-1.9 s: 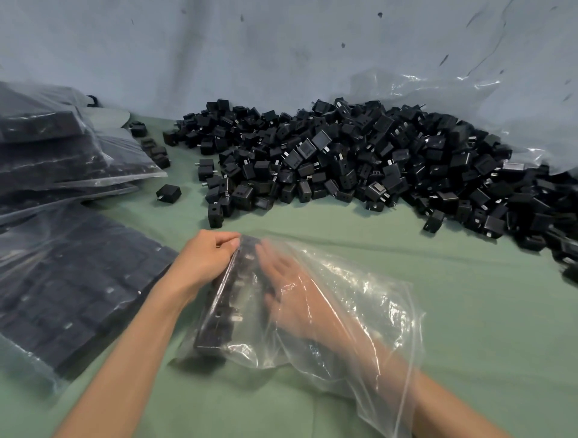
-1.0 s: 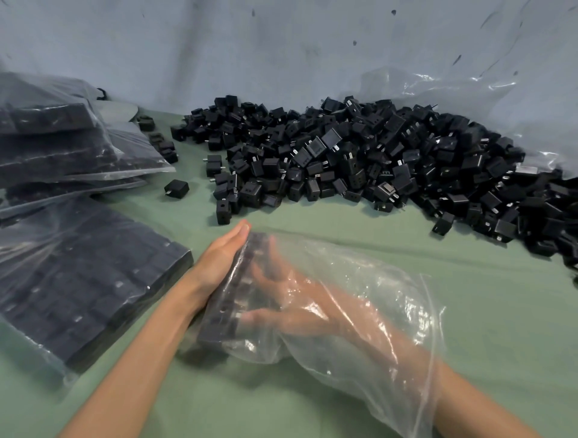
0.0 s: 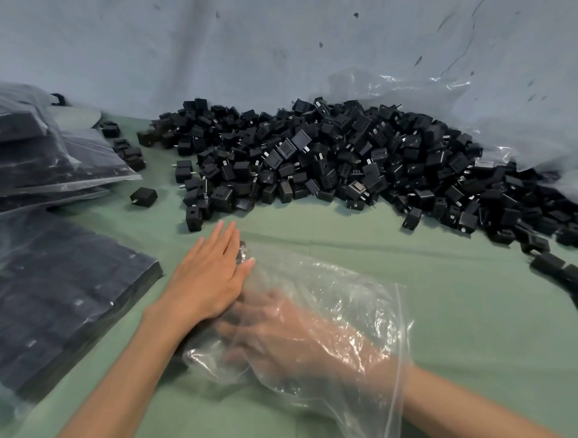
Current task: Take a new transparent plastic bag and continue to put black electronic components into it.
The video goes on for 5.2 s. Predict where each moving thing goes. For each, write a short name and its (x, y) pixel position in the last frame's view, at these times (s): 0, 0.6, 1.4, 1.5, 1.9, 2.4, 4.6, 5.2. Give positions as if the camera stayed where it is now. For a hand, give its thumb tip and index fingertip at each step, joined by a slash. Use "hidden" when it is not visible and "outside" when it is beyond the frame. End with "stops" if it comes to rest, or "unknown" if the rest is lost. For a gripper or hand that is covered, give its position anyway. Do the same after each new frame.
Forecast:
transparent zip plastic bag: (303, 321) (297, 323) (290, 320) (292, 321) (292, 316) (305, 303) (337, 321) (335, 326)
black plug adapter: (412, 219) (412, 219) (409, 226) (412, 232) (417, 254) (382, 285) (296, 340) (256, 348)
left hand: (250, 255)/(236, 220) (248, 257)/(250, 224) (244, 236)/(246, 215) (228, 228)/(239, 214) (215, 240)/(224, 226) (246, 241)/(239, 225) (303, 276)/(296, 243) (277, 243)/(291, 234)
right hand: (222, 330)/(203, 318) (256, 362)/(228, 314) (414, 231)/(424, 225) (412, 244)/(412, 216) (414, 267)/(400, 247) (384, 292)/(365, 287) outside (275, 345)/(257, 317)

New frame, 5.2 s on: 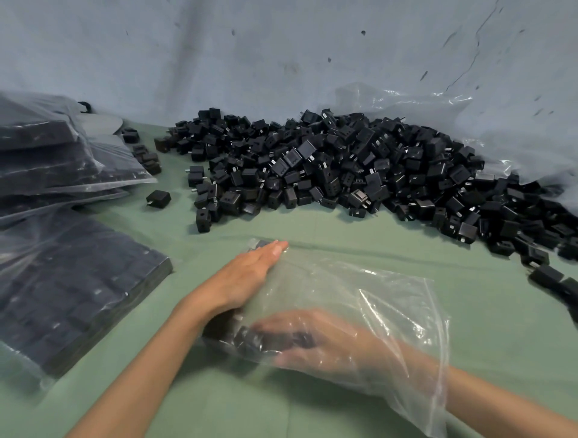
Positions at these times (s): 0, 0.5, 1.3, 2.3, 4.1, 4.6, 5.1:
transparent zip plastic bag: (330, 325) (333, 325) (325, 311) (317, 302) (325, 320) (323, 315) (323, 305)
black plug adapter: (255, 341) (242, 343) stops
black plug adapter: hidden hidden (378, 190) (423, 281) (245, 323) (246, 318) (246, 318)
left hand: (279, 245)/(292, 238) (281, 258)/(288, 237) (283, 267)/(273, 231) (287, 270)/(276, 238) (314, 219)/(313, 225) (274, 245)/(270, 230) (267, 239)/(264, 226)
right hand: (272, 339)/(257, 314) (260, 343)/(256, 333) (398, 196)/(383, 187) (382, 300)/(379, 280) (262, 317)/(259, 310) (314, 318)/(295, 320) (345, 221)/(348, 205)

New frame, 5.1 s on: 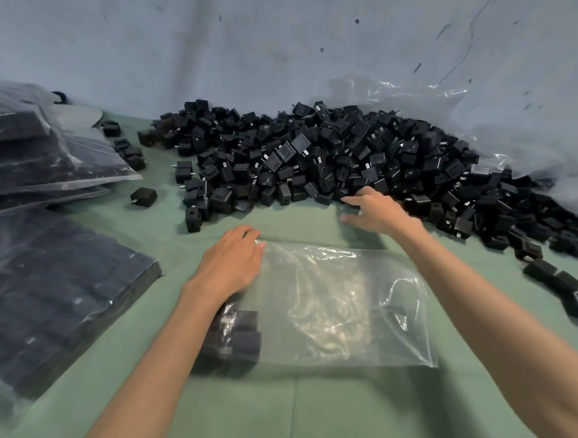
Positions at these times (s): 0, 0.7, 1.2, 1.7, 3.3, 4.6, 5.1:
black plug adapter: (350, 204) (379, 291) (368, 320) (329, 320) (249, 304) stops
left hand: (262, 238)/(257, 224) (263, 239)/(260, 228) (267, 241)/(264, 230) (268, 240)/(265, 230) (271, 242)/(262, 231) (291, 256)/(272, 224) (244, 198)/(241, 187)
right hand: (341, 218)/(343, 201) (374, 291)/(352, 268) (363, 323)/(347, 313) (325, 316)/(309, 294) (326, 308)/(309, 289) (366, 370)/(348, 286) (355, 217)/(347, 198)

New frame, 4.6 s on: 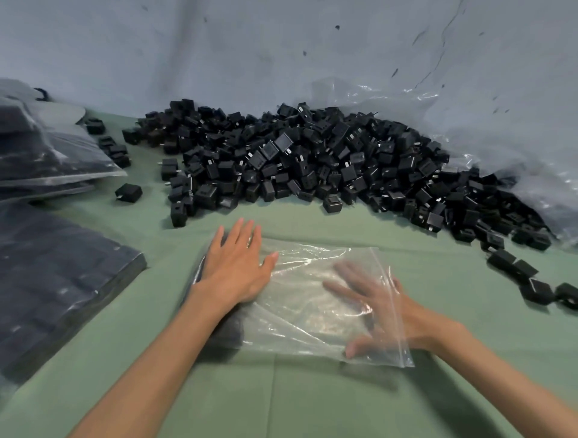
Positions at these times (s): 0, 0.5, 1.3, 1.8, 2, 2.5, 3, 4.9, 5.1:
black plug adapter: (332, 203) (332, 203) (403, 285) (324, 261) (290, 292) (239, 279) (233, 280) stops
left hand: (274, 249)/(256, 219) (227, 193)/(225, 183) (242, 221)/(247, 223) (237, 217)/(247, 222) (237, 217)/(247, 223) (237, 218)/(249, 225) (227, 216)/(236, 210) (265, 245)/(250, 220) (266, 245)/(251, 219)
right hand: (342, 350)/(326, 275) (335, 212)/(328, 195) (382, 301)/(364, 283) (320, 275)/(311, 248) (289, 292)/(274, 277) (259, 275)/(251, 269) (270, 265)/(246, 253) (280, 298)/(264, 264) (380, 248)/(367, 254)

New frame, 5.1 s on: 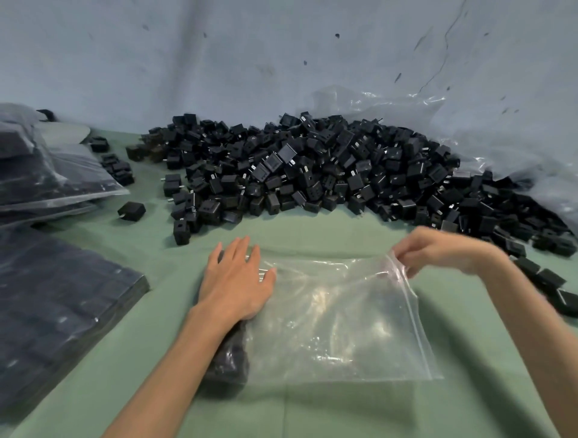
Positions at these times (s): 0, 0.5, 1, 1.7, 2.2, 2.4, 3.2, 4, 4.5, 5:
transparent zip plastic bag: (316, 321) (318, 326) (317, 322) (315, 322) (313, 325) (312, 328) (317, 334) (318, 329) (308, 327) (305, 322)
black plug adapter: hidden (361, 211) (374, 314) (275, 293) (259, 283) (247, 287) hidden hidden (239, 286) (239, 286)
black plug adapter: hidden hidden (361, 207) (361, 207) (361, 207) (361, 207) (361, 207) (378, 228) (340, 306) (263, 276)
left hand: (272, 262)/(257, 234) (271, 260)/(257, 234) (270, 255)/(257, 232) (252, 234)/(253, 230) (220, 222)/(245, 227) (233, 224)/(252, 229) (263, 258)/(253, 232) (263, 258)/(253, 230) (237, 226)/(244, 218) (235, 230)/(253, 229)
right hand: (393, 261)/(380, 269) (361, 218)/(360, 203) (376, 321)/(349, 304) (284, 283)/(270, 278) (263, 288)/(258, 278) (265, 289)/(254, 276) (300, 316)/(279, 311) (371, 234)/(375, 225) (336, 314)/(321, 285) (257, 273)/(263, 280)

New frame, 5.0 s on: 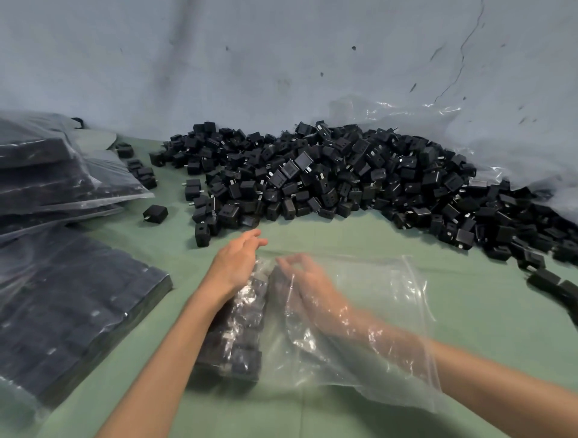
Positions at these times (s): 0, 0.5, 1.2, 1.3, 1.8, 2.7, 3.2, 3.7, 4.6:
black plug adapter: (281, 278) (264, 274) hidden hidden hidden hidden hidden hidden hidden
black plug adapter: hidden hidden hidden hidden (412, 224) (316, 292) (299, 281) (283, 271) (277, 269)
left hand: (254, 233)/(271, 233) (246, 232)/(259, 224) (275, 257)/(269, 237) (274, 256)/(269, 237) (267, 245)/(268, 234) (271, 254)/(272, 244) (273, 259)/(275, 241) (275, 258)/(282, 241) (267, 251)/(266, 238)
right hand: (274, 276)/(279, 283) (276, 284)/(272, 268) (360, 317)/(347, 322) (406, 265)/(395, 268) (407, 236)/(412, 215) (309, 303)/(304, 281) unknown

